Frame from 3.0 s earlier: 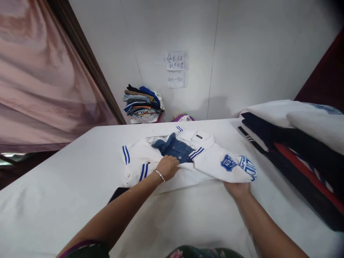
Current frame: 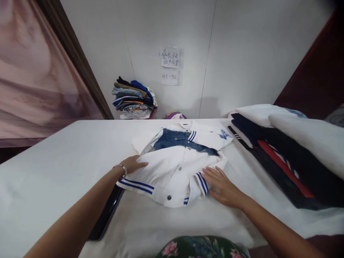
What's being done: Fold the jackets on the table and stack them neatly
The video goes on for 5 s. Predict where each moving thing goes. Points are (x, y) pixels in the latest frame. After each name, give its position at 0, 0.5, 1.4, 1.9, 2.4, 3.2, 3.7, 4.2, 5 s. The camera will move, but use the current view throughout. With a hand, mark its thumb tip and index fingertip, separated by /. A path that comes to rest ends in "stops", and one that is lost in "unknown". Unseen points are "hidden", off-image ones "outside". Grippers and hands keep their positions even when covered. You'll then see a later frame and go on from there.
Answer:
white jacket with denim panel and blue stripes: (178, 161) (188, 167) (189, 175) (188, 170) (188, 171) hidden hidden (189, 170) hidden
left hand: (147, 164)/(142, 159) (144, 175)/(148, 158) (145, 149)/(138, 141) (142, 142)/(144, 143) (141, 141)/(142, 145) unknown
right hand: (213, 190)/(201, 176) (239, 181)/(233, 180) (204, 180)/(197, 169) (197, 175)/(194, 165) stops

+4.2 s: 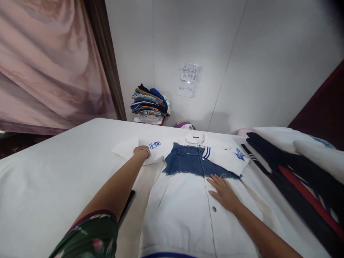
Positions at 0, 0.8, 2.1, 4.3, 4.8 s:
right hand: (210, 192)/(207, 180) (209, 191)/(206, 178) (277, 174)/(269, 171) (266, 222)/(260, 207) (259, 191)/(257, 184)

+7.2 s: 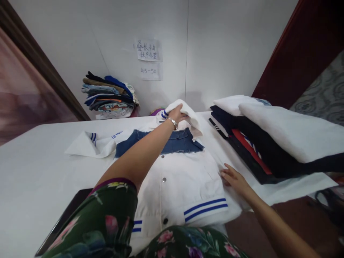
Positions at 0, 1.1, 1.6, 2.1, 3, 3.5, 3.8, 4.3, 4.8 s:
white jacket with denim panel and blue stripes: (169, 168) hidden (153, 166) (155, 165) (155, 165) (157, 164) (154, 167) stops
right hand: (221, 171)/(220, 162) (174, 184)/(171, 173) (186, 151)/(179, 155) unknown

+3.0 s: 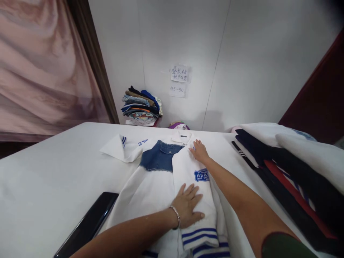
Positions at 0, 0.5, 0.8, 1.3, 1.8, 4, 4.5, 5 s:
white jacket with denim panel and blue stripes: (175, 182) (176, 181) (173, 184) (173, 184) (173, 184) hidden (174, 191) (172, 189)
left hand: (205, 218)/(203, 196) (205, 219)/(204, 196) (206, 217)/(205, 195) (205, 215)/(203, 195) (199, 231)/(200, 208) unknown
right hand: (190, 149)/(193, 143) (189, 153)/(191, 149) (192, 173)/(191, 167) (213, 257)/(205, 226) outside/(210, 242) (195, 235)/(189, 215) unknown

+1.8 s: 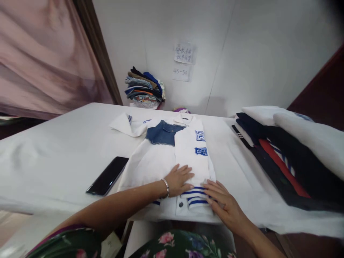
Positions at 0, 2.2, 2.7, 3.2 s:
right hand: (208, 201)/(201, 191) (190, 191)/(186, 178) unknown

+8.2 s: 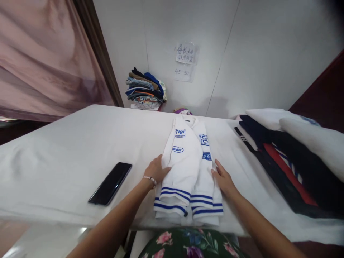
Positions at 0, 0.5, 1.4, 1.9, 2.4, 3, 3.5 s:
white jacket with denim panel and blue stripes: (189, 161) (191, 162) (174, 166) (176, 170) (177, 173) (180, 169) (180, 170)
left hand: (169, 168)/(162, 156) (179, 186)/(174, 176) (134, 194)/(142, 180) (136, 173)/(148, 165) (147, 141)/(151, 139) (173, 160)/(175, 154) (173, 160)/(174, 153)
right hand: (211, 169)/(214, 159) (209, 190)/(203, 187) (201, 134)/(200, 135) (223, 150)/(224, 147) (273, 196)/(277, 191) (234, 150)/(231, 142) (233, 150)/(229, 147)

